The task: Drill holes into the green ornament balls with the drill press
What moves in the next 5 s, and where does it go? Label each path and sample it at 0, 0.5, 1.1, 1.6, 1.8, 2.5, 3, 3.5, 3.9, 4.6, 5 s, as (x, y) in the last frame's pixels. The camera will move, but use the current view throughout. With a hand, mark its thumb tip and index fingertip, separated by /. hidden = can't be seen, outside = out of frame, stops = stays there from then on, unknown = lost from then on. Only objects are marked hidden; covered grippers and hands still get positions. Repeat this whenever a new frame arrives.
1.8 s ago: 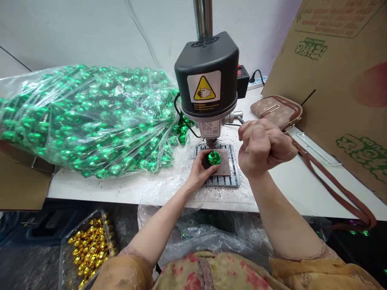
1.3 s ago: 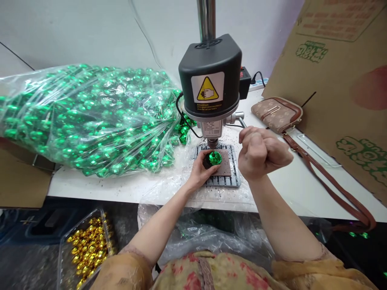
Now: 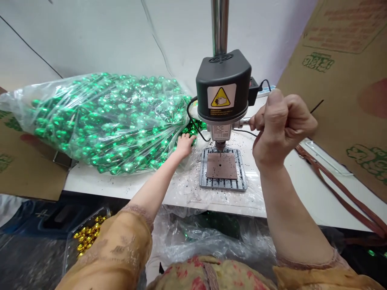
green ornament ball: hidden (203, 155) (216, 159) (221, 161) (221, 161) (221, 162) (221, 161) (222, 161) (214, 200) hidden hidden
left hand: (195, 142)/(196, 136) (203, 153)/(203, 144) (220, 163)/(215, 152) (226, 167)/(221, 153) (227, 167)/(220, 153) (227, 168)/(220, 154) (227, 167)/(220, 154) (227, 167)/(220, 154) (222, 207)/(215, 188) (193, 137)/(196, 131) (194, 136)/(194, 130)
right hand: (272, 95)/(272, 127) (273, 95)/(272, 126) (274, 93)/(272, 129) (270, 92)/(269, 126) (270, 94)/(270, 128) (268, 123)/(271, 148) (263, 132)/(267, 155) (266, 119)/(268, 148) (275, 82)/(274, 115) (272, 88)/(273, 125) (271, 92)/(268, 128)

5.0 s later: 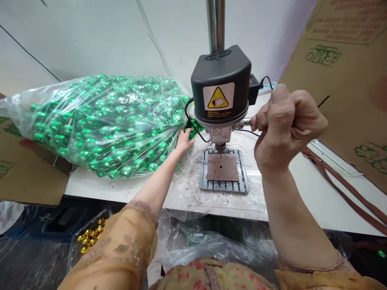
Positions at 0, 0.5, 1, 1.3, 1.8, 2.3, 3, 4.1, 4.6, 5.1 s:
green ornament ball: (192, 134) (209, 158) (218, 159) (221, 162) (222, 163) (222, 163) (222, 163) hidden hidden hidden
left hand: (193, 137)/(193, 131) (210, 160)/(205, 151) (221, 164)/(215, 152) (226, 168)/(219, 155) (228, 169)/(220, 157) (229, 170)/(220, 157) (228, 170)/(220, 157) (209, 214)/(217, 205) (198, 127)/(198, 122) unknown
right hand: (275, 91)/(272, 130) (275, 93)/(274, 130) (278, 94)/(272, 130) (276, 93)/(270, 131) (273, 107)/(268, 141) (265, 125)/(271, 153) (262, 138)/(269, 160) (275, 83)/(273, 122) (272, 87)/(271, 125) (269, 90)/(271, 126)

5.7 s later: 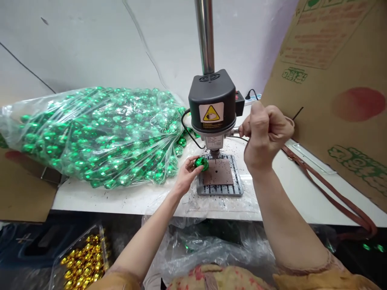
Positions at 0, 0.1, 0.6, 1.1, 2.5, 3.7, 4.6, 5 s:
green ornament ball: (201, 164) (206, 164) (213, 165) (217, 168) (217, 168) (222, 225) hidden hidden
green ornament ball: hidden hidden hidden hidden hidden hidden (184, 140) (192, 161)
left hand: (203, 165)/(199, 157) (208, 166)/(204, 158) (216, 168)/(211, 158) (222, 172)/(214, 160) (223, 173)/(216, 161) (227, 230)/(223, 212) (191, 140)/(187, 137) (191, 160)/(189, 151)
right hand: (255, 105)/(257, 134) (254, 106)/(257, 134) (255, 105)/(254, 133) (256, 99)/(257, 129) (253, 139)/(259, 159) (256, 99)/(259, 127) (254, 105)/(258, 134) (256, 104)/(257, 133)

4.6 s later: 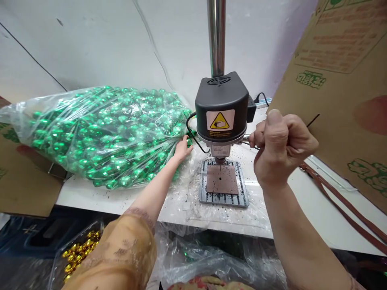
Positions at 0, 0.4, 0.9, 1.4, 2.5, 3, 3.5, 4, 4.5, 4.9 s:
green ornament ball: (188, 143) (195, 166) (214, 171) (219, 173) (221, 175) (222, 175) (222, 174) (194, 183) (207, 245) (212, 251)
left hand: (195, 143)/(191, 139) (194, 165)/(192, 155) (216, 174)/(213, 163) (224, 178)/(217, 166) (227, 180)/(220, 167) (227, 181)/(220, 168) (227, 180)/(220, 167) (200, 186)/(193, 177) (209, 263)/(216, 238) (216, 272)/(223, 243)
right hand: (271, 114)/(273, 146) (273, 113)/(271, 145) (274, 114)/(272, 146) (276, 114)/(272, 145) (268, 145)/(271, 170) (263, 154)/(269, 175) (266, 145)/(270, 171) (276, 104)/(272, 135) (273, 105)/(274, 136) (274, 108)/(273, 138)

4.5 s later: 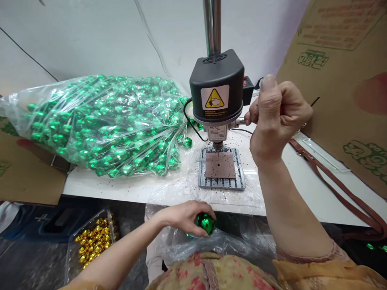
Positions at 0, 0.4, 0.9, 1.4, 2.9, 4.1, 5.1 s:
green ornament ball: (187, 143) (187, 143) (187, 142) (183, 142) (218, 158) (222, 161) (219, 161)
left hand: (206, 237)/(214, 217) (213, 244)/(220, 222) (191, 139)/(194, 136) (178, 132)/(184, 135) (214, 156)/(210, 152) (223, 164)/(218, 154) (222, 164)/(218, 154)
right hand: (267, 78)/(268, 114) (268, 82)/(267, 116) (266, 86)/(266, 122) (269, 93)/(256, 118) (266, 90)/(266, 124) (268, 94)/(265, 128) (261, 129)/(263, 152)

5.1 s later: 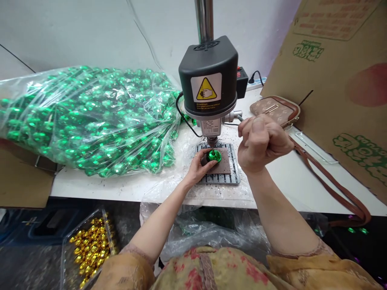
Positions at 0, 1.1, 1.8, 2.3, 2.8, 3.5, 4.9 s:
drill press feed lever: (242, 121) (242, 113) (239, 113) (241, 112) (240, 115) (244, 114) (243, 118)
green ornament ball: (213, 157) (212, 200) hidden hidden hidden hidden hidden
green ornament ball: hidden hidden hidden (176, 132) (187, 152) (207, 153) (214, 157)
left hand: (217, 160)/(213, 150) (219, 206)/(212, 191) (176, 136)/(181, 134) (179, 136)/(178, 129) (182, 145)/(183, 147) (210, 155)/(202, 149) (219, 163)/(212, 151)
right hand: (256, 123)/(258, 147) (263, 61)/(264, 104) (262, 66)/(262, 111) (263, 70)/(262, 112) (265, 69)/(259, 109) (262, 74)/(260, 115) (258, 113)/(256, 141)

